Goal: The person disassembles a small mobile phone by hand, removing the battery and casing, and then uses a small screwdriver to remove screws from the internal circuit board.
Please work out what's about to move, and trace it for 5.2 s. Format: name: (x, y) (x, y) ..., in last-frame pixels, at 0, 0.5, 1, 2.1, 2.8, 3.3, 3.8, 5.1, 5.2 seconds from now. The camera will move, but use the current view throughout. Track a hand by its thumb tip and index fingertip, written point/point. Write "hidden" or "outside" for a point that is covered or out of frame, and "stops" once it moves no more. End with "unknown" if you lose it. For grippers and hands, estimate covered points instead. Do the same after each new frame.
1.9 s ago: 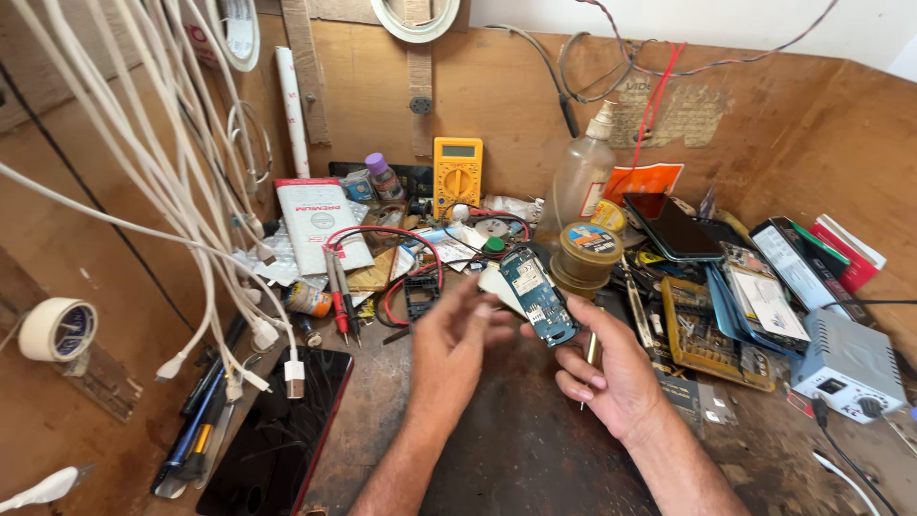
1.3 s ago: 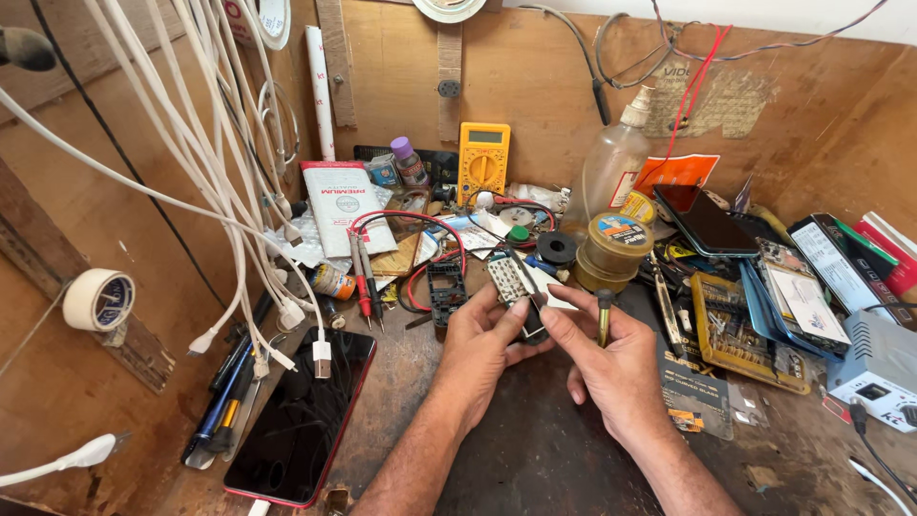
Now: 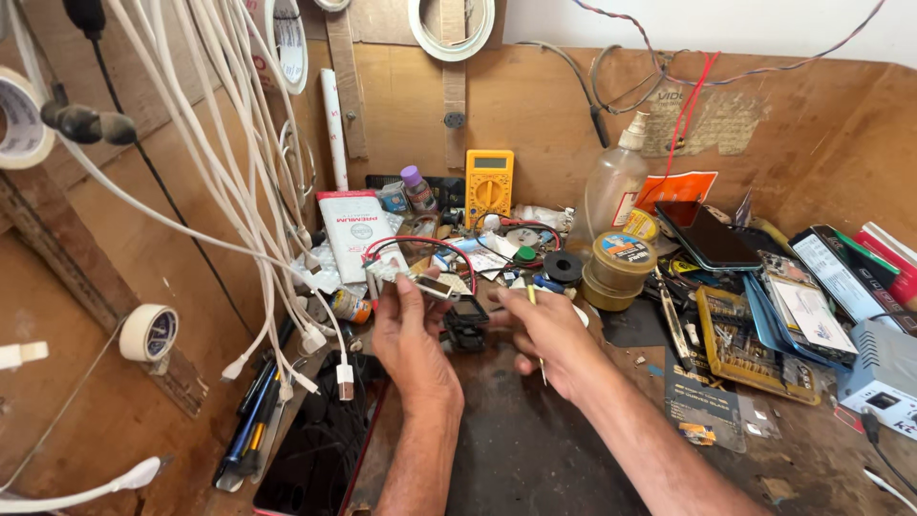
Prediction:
blue phone circuit board with screen: (411, 281) (436, 273) (414, 282) (514, 293) (558, 306) (559, 312) (548, 317) (545, 329) (545, 330)
black phone front casing with keypad: (466, 310) (467, 319) (460, 308) (530, 255) stops
small yellow screwdriver: (536, 322) (574, 327) (475, 302) (586, 310) (634, 309) (631, 308) (618, 330) (607, 304) (604, 305)
black phone inner frame: (466, 334) (466, 334) (483, 319) hidden hidden hidden hidden hidden hidden
left hand: (405, 281)/(412, 265) (436, 278)/(424, 270) (412, 280)/(395, 280) (521, 302)/(494, 267) (560, 326)/(544, 274) (565, 328)/(558, 284) (545, 313)/(541, 264) (534, 316)/(548, 278) (535, 316)/(548, 279)
right hand: (504, 294)/(495, 304) (533, 318)/(527, 323) (451, 337)/(486, 304) (564, 307)/(557, 302) (590, 304)/(601, 284) (603, 291)/(596, 287) (644, 284)/(607, 286) (573, 303)/(573, 291) (572, 305)/(571, 292)

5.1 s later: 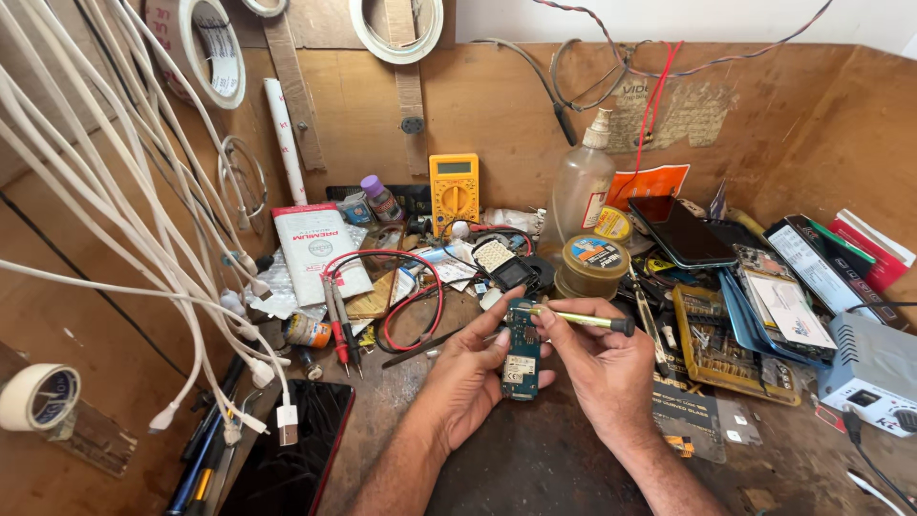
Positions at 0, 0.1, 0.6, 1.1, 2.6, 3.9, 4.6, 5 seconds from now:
blue phone circuit board with screen: (521, 348) (522, 349) (520, 352) (519, 353) (516, 359) (496, 343) stops
small yellow screwdriver: (585, 320) (582, 321) (584, 321) (583, 321) (586, 318) (568, 328) stops
left hand: (509, 335)/(522, 292) (510, 336)/(523, 293) (507, 335)/(522, 295) (506, 335)/(521, 295) (519, 341)/(515, 302) (495, 341)/(504, 314) (492, 342)/(489, 326) (492, 340)/(489, 327)
right hand: (549, 320)/(548, 307) (548, 322)/(547, 307) (547, 321)/(547, 311) (547, 322)/(544, 312) (551, 319)/(551, 306) (529, 328)/(532, 318) stops

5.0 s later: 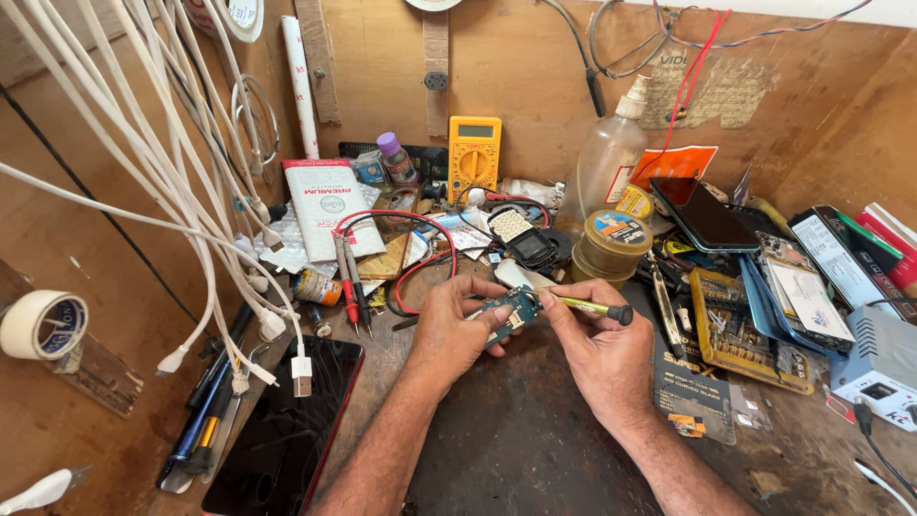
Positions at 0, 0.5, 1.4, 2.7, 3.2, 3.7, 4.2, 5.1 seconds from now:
small yellow screwdriver: (586, 305) (580, 309) (578, 305) (598, 298) (610, 300) (604, 310) (592, 310) (595, 312)
left hand: (505, 310)/(502, 296) (505, 311)/(503, 299) (508, 318)/(506, 305) (515, 309)/(508, 279) (490, 283)/(517, 265) (504, 296)/(526, 265) stops
right hand: (547, 303)/(549, 292) (543, 304)/(546, 300) (543, 307)/(544, 302) (561, 293)/(558, 284) (568, 293)/(565, 284) (565, 302)/(563, 289) stops

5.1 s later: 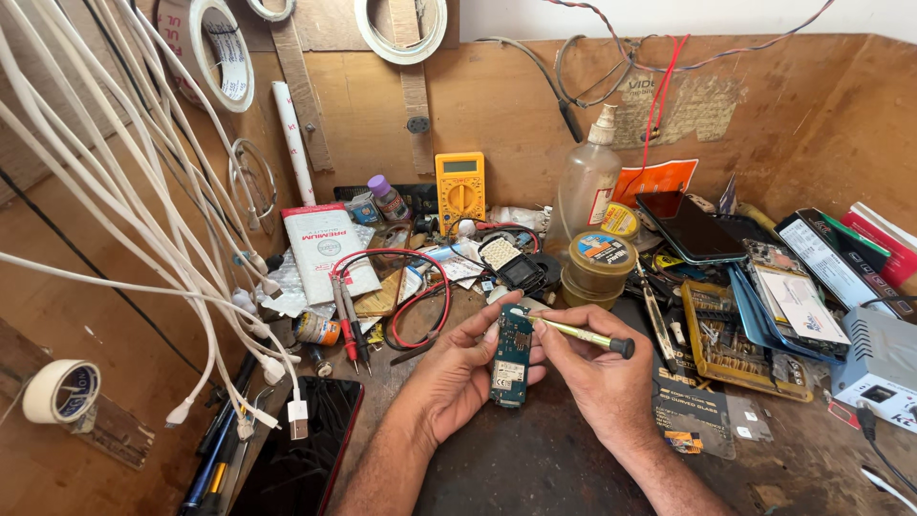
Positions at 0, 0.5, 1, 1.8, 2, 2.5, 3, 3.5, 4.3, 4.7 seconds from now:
right hand: (547, 331)/(543, 317) (540, 335)/(534, 320) (536, 336)/(533, 321) (535, 335)/(533, 321) (535, 336)/(533, 320) (536, 337)/(534, 323) (529, 340)/(528, 327) (554, 317)/(555, 315) stops

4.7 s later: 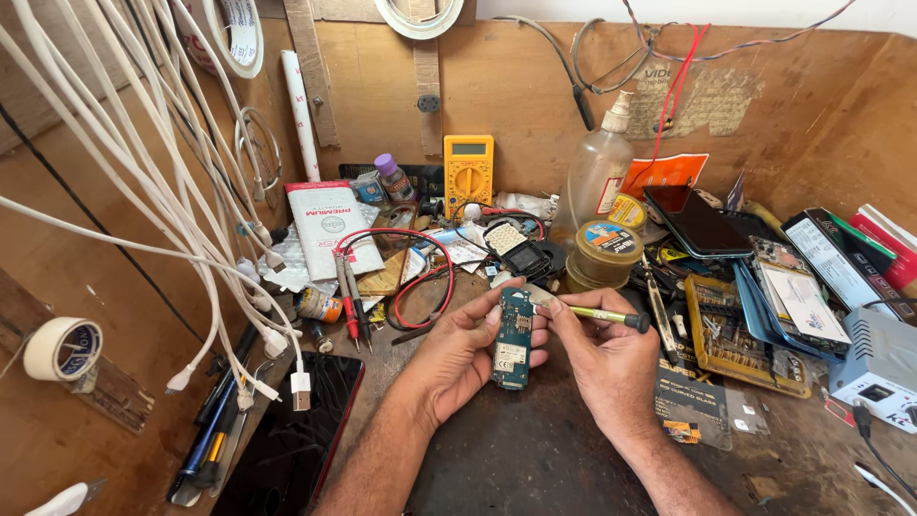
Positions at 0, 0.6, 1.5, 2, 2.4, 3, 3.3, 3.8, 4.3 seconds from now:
blue phone circuit board with screen: (513, 337) (512, 335) (513, 336) (512, 337) (513, 336) (515, 327) (523, 313) (534, 320) (556, 304)
small yellow screwdriver: (600, 314) (597, 317) (593, 317) (595, 316) (597, 316) (615, 309) (615, 291) (608, 299) (643, 296)
left hand: (499, 310)/(522, 282) (498, 310)/(519, 280) (502, 310)/(521, 282) (501, 309)/(521, 281) (501, 311)/(520, 281) (510, 303)/(517, 277) (541, 322)/(521, 264) (550, 331)/(539, 286) (552, 324)/(526, 289)
right hand: (556, 308)/(556, 303) (556, 309)/(556, 303) (551, 310)/(551, 302) (555, 308)/(556, 303) (555, 309)/(555, 303) (576, 296)/(572, 295) (596, 289)/(574, 303) (575, 297)/(566, 312) (610, 285)/(603, 302)

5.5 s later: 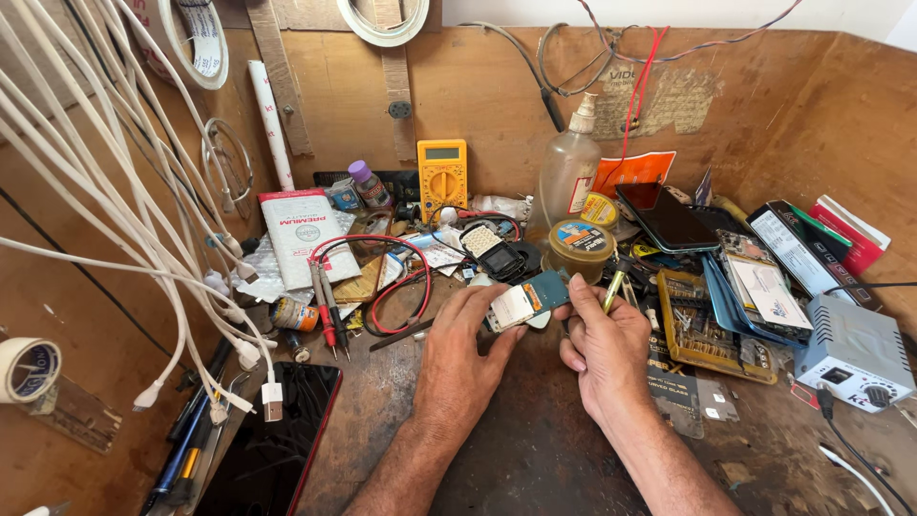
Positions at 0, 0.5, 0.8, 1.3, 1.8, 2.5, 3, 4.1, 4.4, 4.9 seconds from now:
blue phone circuit board with screen: (526, 301) (476, 283) (489, 338) (489, 345) (490, 350) stops
small yellow screwdriver: (612, 291) (569, 304) (546, 302) (544, 302) (543, 301) (533, 329) (544, 329) stops
white phone back cover: (539, 320) (513, 306) (505, 297) stops
left hand: (521, 330)/(503, 288) (472, 315)/(449, 281) (479, 360)/(467, 318) (486, 369)/(456, 300) (504, 383)/(451, 290) (506, 387)/(461, 297) (734, 418)/(753, 340) (797, 407)/(862, 344) (763, 409)/(808, 342) (491, 374)/(490, 319)
right hand: (580, 284)/(571, 294) (541, 316)/(547, 307) (537, 324)/(544, 314) (526, 322)/(540, 318) (531, 303)/(544, 307) (538, 332)/(552, 312) (753, 371)/(757, 349) (885, 391)/(894, 389) (901, 385)/(900, 386) (544, 368)/(547, 359)

